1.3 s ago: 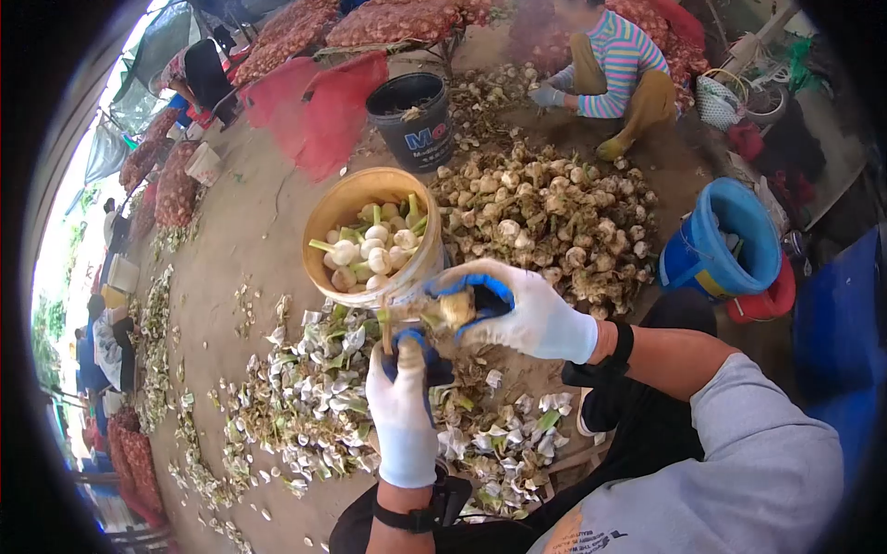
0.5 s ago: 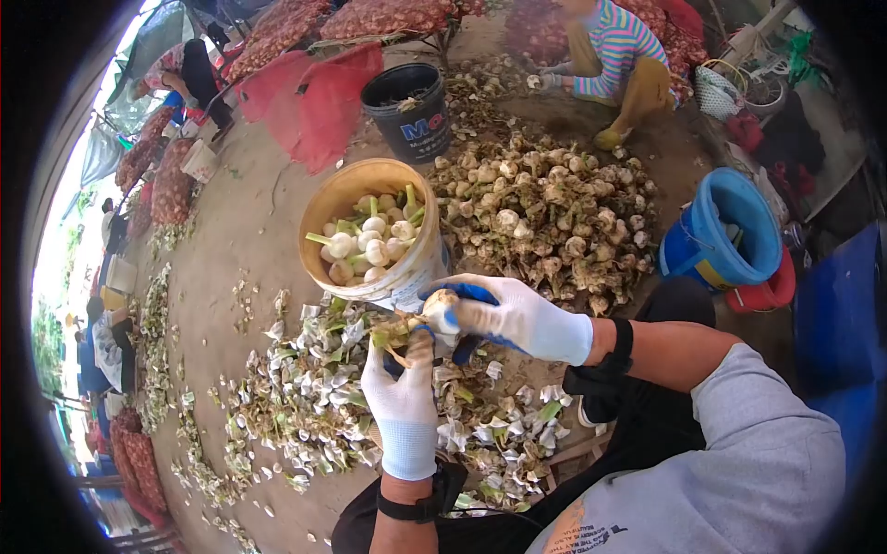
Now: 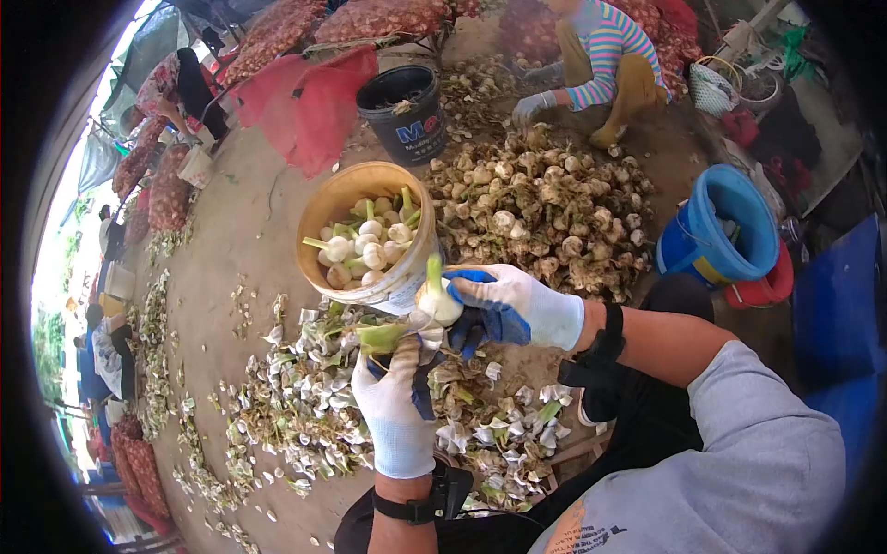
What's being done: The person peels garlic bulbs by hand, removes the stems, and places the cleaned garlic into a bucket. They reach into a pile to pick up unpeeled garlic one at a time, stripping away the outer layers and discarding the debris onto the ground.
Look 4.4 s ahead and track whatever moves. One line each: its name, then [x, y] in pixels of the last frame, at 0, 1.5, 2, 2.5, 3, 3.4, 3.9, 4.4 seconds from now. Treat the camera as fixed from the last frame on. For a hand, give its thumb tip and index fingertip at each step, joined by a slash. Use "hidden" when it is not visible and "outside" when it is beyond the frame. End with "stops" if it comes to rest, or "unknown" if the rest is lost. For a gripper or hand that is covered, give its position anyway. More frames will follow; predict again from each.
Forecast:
garlic bulb with green stem: [438, 302] [442, 348] [423, 331] [445, 310] [440, 343] [430, 218] hidden hidden
small blue-handled knife: hidden [420, 372] [444, 372] [366, 378] [422, 369] [460, 397] [446, 403] hidden
left hand: [408, 338]/[398, 324] [424, 375]/[412, 363] [445, 375]/[431, 360] [373, 374]/[368, 377] [426, 369]/[410, 356] [463, 403]/[447, 396] [445, 410]/[428, 390] [451, 412]/[448, 396]
right hand: [460, 280]/[430, 293] [446, 369]/[419, 328] [436, 327]/[427, 316] [463, 292]/[444, 284] [451, 315]/[438, 313] [440, 197]/[438, 203] [528, 277]/[523, 271] [511, 307]/[510, 288]

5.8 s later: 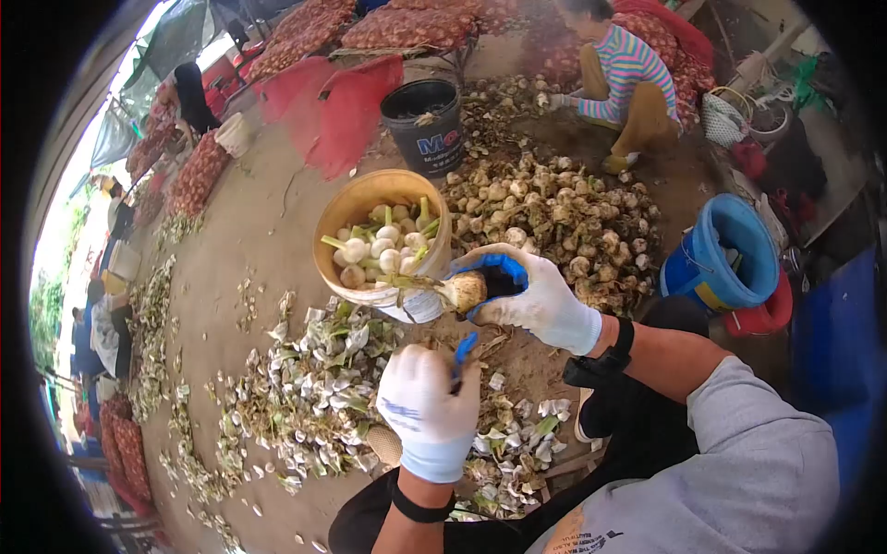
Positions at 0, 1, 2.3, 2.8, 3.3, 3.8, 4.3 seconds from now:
garlic bulb with thin stem: [462, 291] [447, 335] [453, 321] [448, 324] [446, 328] [451, 336] [439, 329]
left hand: [467, 362]/[448, 374] [422, 340]/[427, 337] [438, 341]/[433, 328] [429, 340]/[420, 327] [421, 340]/[415, 327] [432, 344]/[425, 330] [427, 343]/[418, 334]
right hand: [472, 320]/[462, 260] [458, 365]/[443, 312] [467, 317]/[448, 305] [455, 337]/[444, 305] [469, 307]/[443, 311] [466, 330]/[445, 326] [449, 347]/[443, 306]

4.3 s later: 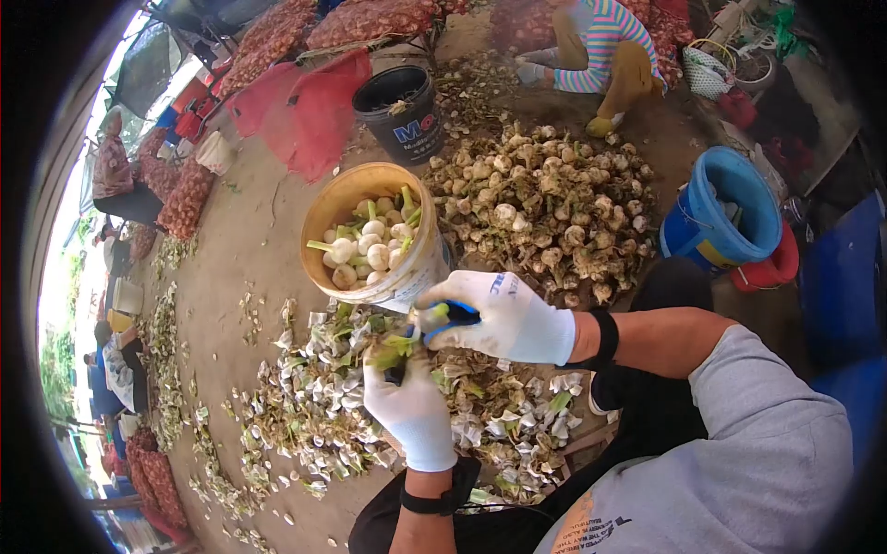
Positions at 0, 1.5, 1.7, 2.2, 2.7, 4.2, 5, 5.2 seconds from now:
garlic bulb with thin stem: [431, 320] [439, 335] [440, 344] [448, 347] [353, 221] stops
small blue-handled knife: hidden [428, 366] [408, 367] [415, 379] [420, 389] [456, 360] hidden hidden
left hand: [413, 339]/[403, 330] [425, 373]/[418, 357] [410, 367]/[398, 357] [413, 398]/[396, 399] [418, 398]/[398, 399] [460, 358]/[444, 362] [422, 336]/[418, 322] [420, 340]/[413, 323]
right hand: [433, 342]/[422, 300] [474, 355]/[449, 351] [484, 364]/[459, 363] [492, 347]/[478, 350] [467, 204]/[464, 190] [462, 351]/[436, 288] [449, 339]/[428, 293] [461, 285]/[439, 314]

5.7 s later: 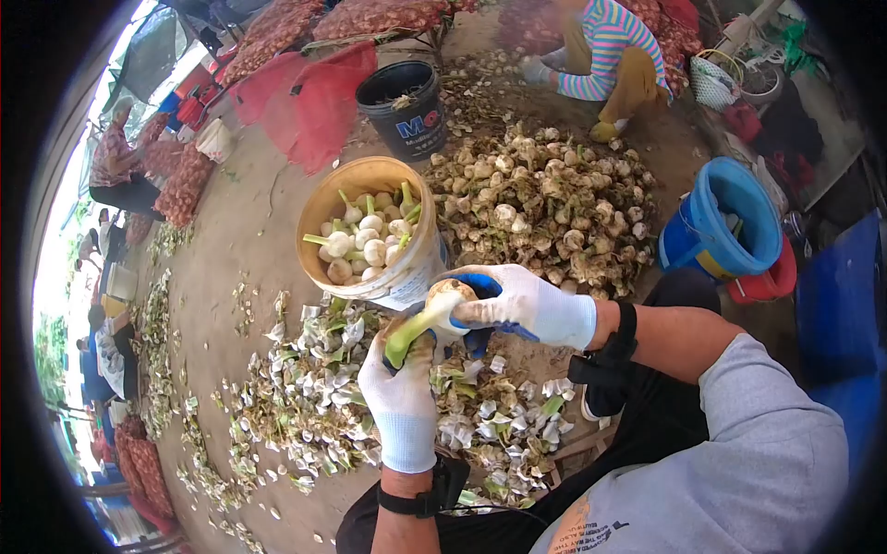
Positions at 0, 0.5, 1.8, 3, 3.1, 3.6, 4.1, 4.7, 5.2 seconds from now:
large garlic bulb with thick stem: [446, 307] [455, 305] [454, 345] [452, 264] [428, 241] [378, 248] stops
garlic bulb with green stem: hidden hidden hidden hidden hidden hidden [501, 321] [461, 351] [467, 327]
small blue-handled knife: hidden [445, 342] [404, 349] [404, 382] [404, 384] [416, 393] [457, 409] [468, 383] [464, 369]
left hand: [424, 336]/[411, 316] [440, 342]/[429, 331] [410, 352]/[396, 346] [381, 379]/[369, 368] [400, 384]/[383, 381] [417, 402]/[401, 400] [458, 414]/[442, 410] [462, 386]/[451, 381] [463, 367]/[459, 357]
right hand: [453, 309]/[438, 293] [447, 303]/[440, 287] [468, 364]/[449, 338] [462, 246]/[452, 244] [440, 218]/[430, 218] [551, 286]/[548, 275] [496, 325]/[505, 328] [462, 358]/[466, 354] [476, 360]/[456, 316]

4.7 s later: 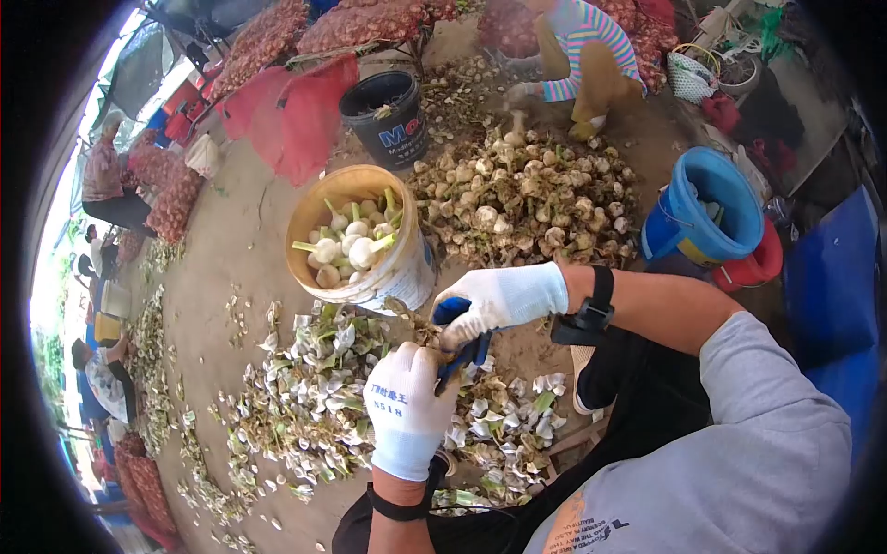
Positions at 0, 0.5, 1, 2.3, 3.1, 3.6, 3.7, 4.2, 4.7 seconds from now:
garlic bulb with green stem: [441, 339] [446, 317] [433, 322] [424, 321] [425, 306] [431, 303] [429, 310] [427, 334] [421, 332]
small blue-handled knife: [449, 370] [445, 357] [435, 371] hidden hidden hidden [399, 347] [412, 353] [388, 347]
left hand: [444, 373]/[433, 367] [444, 355]/[439, 345] [441, 362]/[428, 368] [392, 337]/[390, 322] [402, 331]/[397, 320] [399, 362]/[384, 336] [411, 357]/[397, 335] [416, 361]/[405, 344] [397, 348]/[395, 342]
right hand: [441, 344]/[447, 343] [455, 347]/[436, 308] [442, 357]/[411, 305] [434, 292]/[414, 319] [424, 304]/[417, 290] [436, 312]/[422, 284] [435, 327]/[417, 289] [428, 340]/[416, 317] [429, 335]/[416, 318]

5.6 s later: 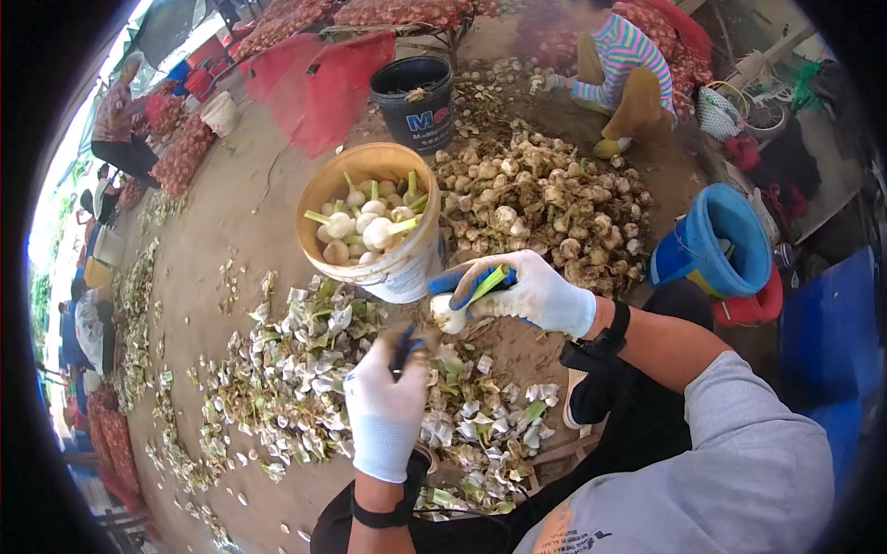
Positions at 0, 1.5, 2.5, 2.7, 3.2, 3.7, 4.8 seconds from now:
garlic bulb with green stem: [449, 313] [451, 333] [468, 344] [459, 334] [454, 326] [464, 337] [479, 357]
small blue-handled knife: [405, 346] [423, 357] [445, 364] [449, 368] [437, 352] [443, 358] [438, 365]
left hand: [421, 345]/[412, 329] [444, 352]/[443, 353] [443, 372]/[441, 351] [456, 372]/[453, 356] [434, 355]/[429, 327] [433, 367]/[431, 342] [441, 364]/[426, 330]
right hand: [468, 311]/[455, 297] [483, 331]/[488, 334] [476, 311]/[463, 310] [477, 298]/[465, 295] [475, 292]/[452, 286] [455, 304]/[447, 310] [462, 321]/[452, 335]

